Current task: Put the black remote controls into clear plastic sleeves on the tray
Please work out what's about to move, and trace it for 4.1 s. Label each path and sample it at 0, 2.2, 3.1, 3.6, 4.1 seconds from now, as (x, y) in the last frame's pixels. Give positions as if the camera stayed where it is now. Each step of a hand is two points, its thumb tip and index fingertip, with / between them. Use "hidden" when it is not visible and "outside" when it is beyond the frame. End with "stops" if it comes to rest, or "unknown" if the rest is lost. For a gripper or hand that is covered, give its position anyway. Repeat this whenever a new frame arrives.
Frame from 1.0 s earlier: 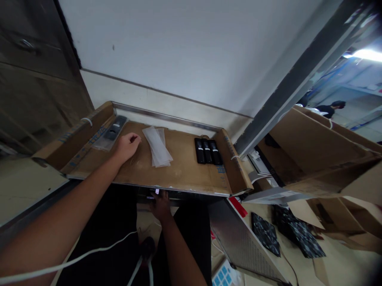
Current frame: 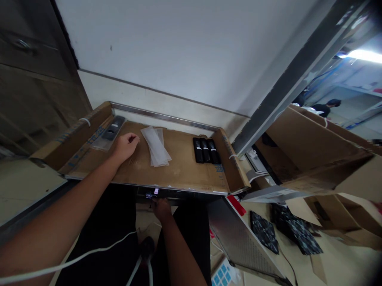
black remote control: (113, 129) (121, 141) (131, 208) stops
clear plastic sleeve: (109, 135) (113, 152) (133, 211) stops
left hand: (138, 138)/(139, 141) (127, 151)/(113, 149) (143, 210)/(141, 207) stops
right hand: (153, 203)/(152, 200) (166, 211)/(162, 214) (157, 208)/(158, 195) (153, 209)/(154, 196) (153, 209)/(153, 198)

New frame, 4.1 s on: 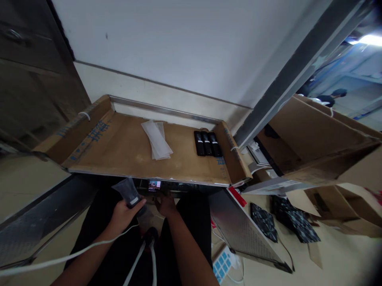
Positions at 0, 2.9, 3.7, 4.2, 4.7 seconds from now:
black remote control: (133, 199) (139, 208) (144, 218) (146, 224) (158, 223)
clear plastic sleeve: (135, 203) (140, 212) (143, 214) (138, 204) (135, 149)
right hand: (156, 201)/(155, 191) (139, 223)/(139, 221) (139, 243)/(138, 231) (138, 256)/(144, 242) (155, 259)/(151, 236)

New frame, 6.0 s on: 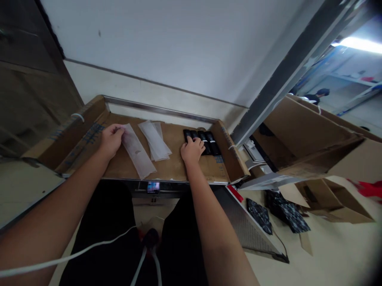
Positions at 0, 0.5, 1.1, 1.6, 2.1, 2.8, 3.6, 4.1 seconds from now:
left hand: (123, 130)/(126, 129) (123, 130)/(125, 128) (123, 129)/(125, 129) (124, 129)/(125, 129) (123, 129)/(125, 128) (124, 129)/(125, 128) (124, 132)/(119, 123) (126, 133)/(127, 129)
right hand: (187, 144)/(187, 138) (188, 144)/(188, 138) (188, 145)/(189, 139) (189, 147)/(189, 139) (188, 147)/(192, 141) (196, 155)/(202, 150) (159, 162)/(162, 167) (158, 165)/(160, 170)

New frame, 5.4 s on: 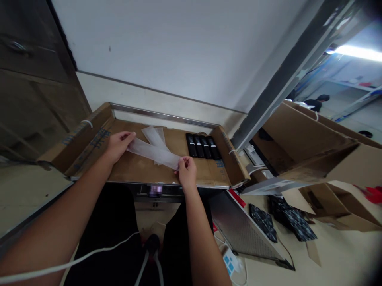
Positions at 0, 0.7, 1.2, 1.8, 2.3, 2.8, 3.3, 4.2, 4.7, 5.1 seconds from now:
clear plastic sleeve: (153, 153) (154, 156) (150, 158) (144, 205) (169, 217) (167, 217) stops
left hand: (136, 133)/(135, 136) (135, 133)/(133, 142) (122, 133)/(124, 141) (93, 204)/(92, 194) (177, 225)/(179, 207) (172, 219)/(174, 206) (169, 216)/(170, 209) (166, 219)/(171, 209) (168, 220)/(173, 207) (167, 214)/(167, 219)
right hand: (181, 158)/(181, 160) (181, 159)/(181, 160) (179, 159)/(179, 161) (174, 194)/(174, 198) (178, 209)/(176, 210) (173, 210)/(170, 210) (171, 210)/(170, 215) (171, 216)/(168, 217) stops

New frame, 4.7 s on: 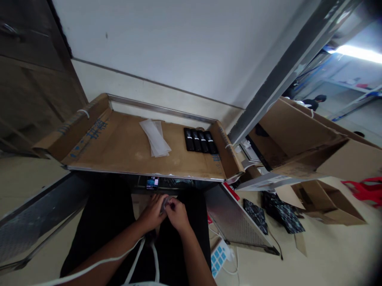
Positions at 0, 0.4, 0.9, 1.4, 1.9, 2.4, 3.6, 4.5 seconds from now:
clear plastic sleeve: (165, 205) (163, 205) (163, 205) (163, 206) (161, 211) (162, 221) (169, 210) (168, 218)
left hand: (164, 210)/(169, 198) (163, 205)/(163, 209) (161, 205)/(163, 208) (163, 206)/(165, 210) (162, 215)/(168, 201) (169, 230)/(178, 217) (155, 208)/(164, 204) (174, 228)/(179, 219)
right hand: (168, 206)/(166, 208) (168, 207)/(166, 207) (170, 206)/(162, 206) (169, 206)/(161, 206) (171, 209)/(160, 208) (169, 218)/(155, 227) (195, 214)/(175, 215) (183, 212)/(171, 210)

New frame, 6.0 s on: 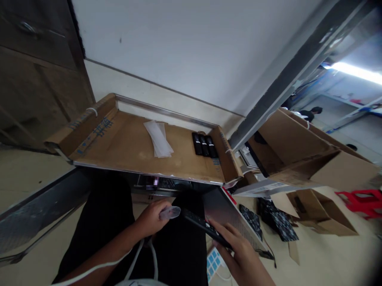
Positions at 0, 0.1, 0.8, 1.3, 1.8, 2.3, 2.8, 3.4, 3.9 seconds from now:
black remote control: (206, 227) (200, 228) (190, 220) (186, 222) (183, 223) (178, 226) (175, 224) (172, 220) (171, 222)
clear plastic sleeve: (168, 213) (166, 214) (162, 213) (162, 214) (164, 218) (164, 222) stops
left hand: (167, 213)/(169, 215) (166, 214)/(168, 216) (161, 215)/(164, 214) (161, 215)/(165, 214) (160, 219)/(165, 217) (159, 222)/(164, 219) (160, 225)/(166, 220) (169, 225)/(176, 213) (165, 218)/(171, 217)
right hand: (218, 241)/(208, 220) (213, 239)/(202, 220) (208, 235)/(195, 214) (207, 236)/(193, 216) (204, 236)/(189, 216) (201, 238)/(186, 219) (200, 235)/(186, 218) (191, 229)/(181, 214) (189, 229)/(180, 215)

